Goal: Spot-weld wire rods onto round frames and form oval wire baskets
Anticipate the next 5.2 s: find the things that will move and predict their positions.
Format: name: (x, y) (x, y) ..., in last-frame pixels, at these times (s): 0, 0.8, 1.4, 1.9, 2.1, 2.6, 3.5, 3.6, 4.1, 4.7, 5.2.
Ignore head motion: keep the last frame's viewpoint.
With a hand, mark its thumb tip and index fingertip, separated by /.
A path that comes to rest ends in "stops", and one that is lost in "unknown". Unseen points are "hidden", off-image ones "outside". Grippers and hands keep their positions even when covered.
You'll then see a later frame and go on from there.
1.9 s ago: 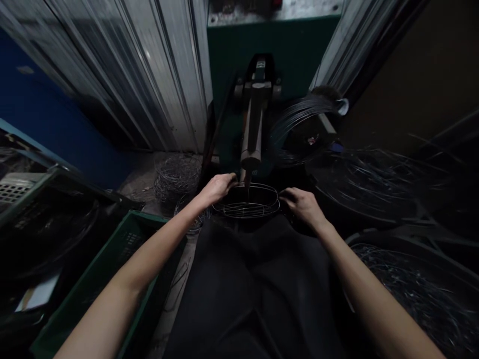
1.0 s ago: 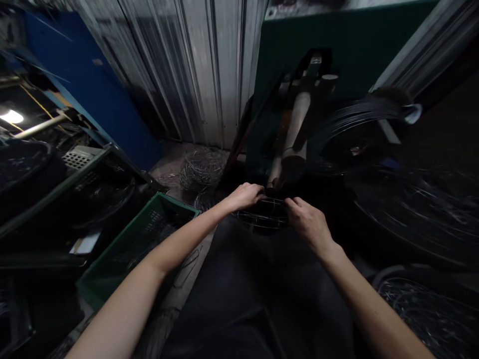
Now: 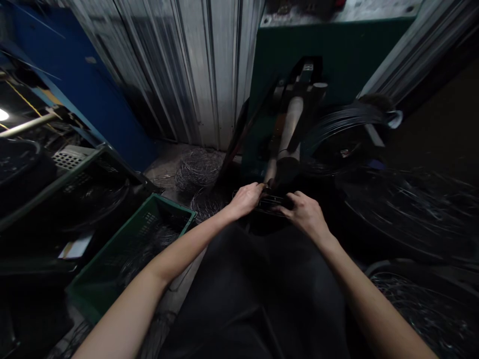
oval wire basket: (269, 204) (270, 212) (272, 214) (276, 219) (278, 220) (276, 217) (268, 202) (267, 202) (265, 201) (279, 230) (278, 234)
left hand: (265, 195)/(264, 193) (251, 194)/(245, 198) (257, 199)/(253, 201) (260, 204)/(255, 204) (260, 204)/(255, 204) (259, 202)/(255, 201) (265, 185)/(262, 186) (265, 184)/(263, 185) (264, 182)/(260, 184) (254, 210)/(249, 214) (269, 228)/(270, 221)
right hand: (273, 205)/(283, 205) (333, 207)/(328, 204) (322, 210)/(319, 209) (323, 215)/(320, 213) (327, 216)/(324, 214) (315, 227)/(316, 222) (284, 193)/(284, 196) (285, 191)/(285, 195) (292, 189)/(291, 186) (311, 231)/(307, 230) (305, 232)/(295, 228)

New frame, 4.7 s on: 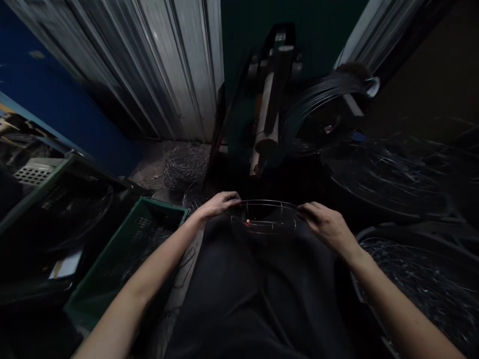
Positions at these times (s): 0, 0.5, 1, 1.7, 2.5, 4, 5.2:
oval wire basket: (268, 216) (268, 220) (251, 199) (252, 191) (270, 208) (279, 239) (277, 221)
left hand: (241, 201)/(238, 205) (258, 216)/(259, 208) (252, 191)/(249, 184) (253, 179)/(248, 174) (252, 206)/(246, 189) (282, 254)/(270, 235) (264, 217)/(264, 209)
right hand: (298, 213)/(295, 212) (293, 214)/(283, 212) (272, 187)/(276, 190) (272, 176)/(277, 181) (318, 191)/(308, 188) (305, 238)/(290, 236) (302, 214)/(291, 213)

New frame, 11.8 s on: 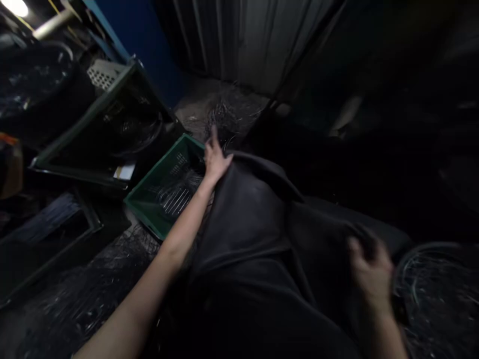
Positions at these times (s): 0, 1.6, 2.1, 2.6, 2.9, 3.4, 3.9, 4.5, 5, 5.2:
round wire rack with crossbars: hidden hidden hidden (400, 198) (442, 149) (374, 163) (366, 162) (337, 158) (332, 156) (330, 155)
left hand: (243, 151)/(234, 129) (302, 148)/(293, 136) (372, 239)/(367, 199) (338, 183)/(312, 162) (346, 115)/(334, 105) (345, 159)/(341, 138) (365, 154)/(363, 137) (344, 123)/(350, 136) (338, 125)/(348, 135) (337, 124)/(347, 134)

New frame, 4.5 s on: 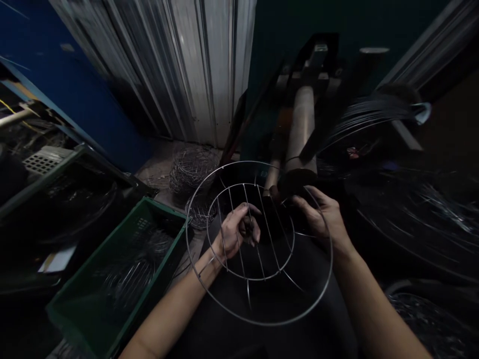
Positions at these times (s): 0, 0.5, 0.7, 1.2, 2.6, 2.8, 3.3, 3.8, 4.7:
round wire rack with crossbars: (254, 235) (250, 234) (249, 232) (250, 241) (241, 227) (244, 230) (245, 225) (245, 223) (243, 218)
left hand: (247, 206)/(258, 214) (243, 207)/(255, 213) (242, 207)/(254, 213) (243, 215)/(246, 221) (240, 215)/(236, 218) (243, 218)/(240, 221) (247, 215)/(244, 218) (245, 213)/(243, 215) (247, 216)/(243, 213)
right hand: (291, 194)/(292, 187) (286, 190)/(290, 192) (285, 189)/(290, 192) (307, 224)/(308, 206) (293, 200)/(294, 201) (294, 199)/(298, 204) (292, 195)/(296, 199) (292, 194)/(295, 195) (290, 198)/(289, 195)

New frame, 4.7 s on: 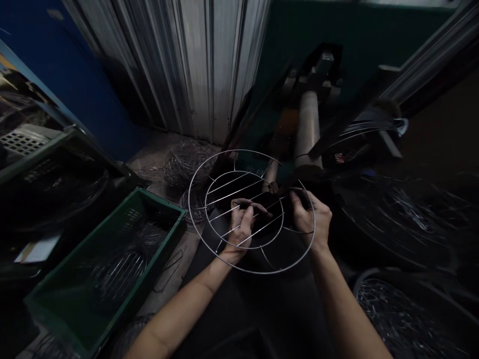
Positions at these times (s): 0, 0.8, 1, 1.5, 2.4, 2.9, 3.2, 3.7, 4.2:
round wire rack with crossbars: (247, 209) (245, 207) (247, 205) (248, 220) (249, 214) (248, 211) (248, 213) (247, 214) (245, 210)
left hand: (253, 206)/(248, 205) (258, 216)/(250, 201) (240, 199)/(250, 194) (256, 213)/(264, 202) (255, 199)/(258, 189) (256, 196)/(258, 186) (258, 200)/(258, 190) (254, 200)/(259, 192) (253, 194)/(263, 197)
right hand: (292, 193)/(289, 190) (302, 207)/(299, 196) (302, 232)/(300, 213) (306, 219)/(301, 211) (291, 189)/(294, 192) (290, 186)/(293, 189) (301, 197)/(301, 190) (300, 216)/(301, 210) (295, 198)/(297, 200)

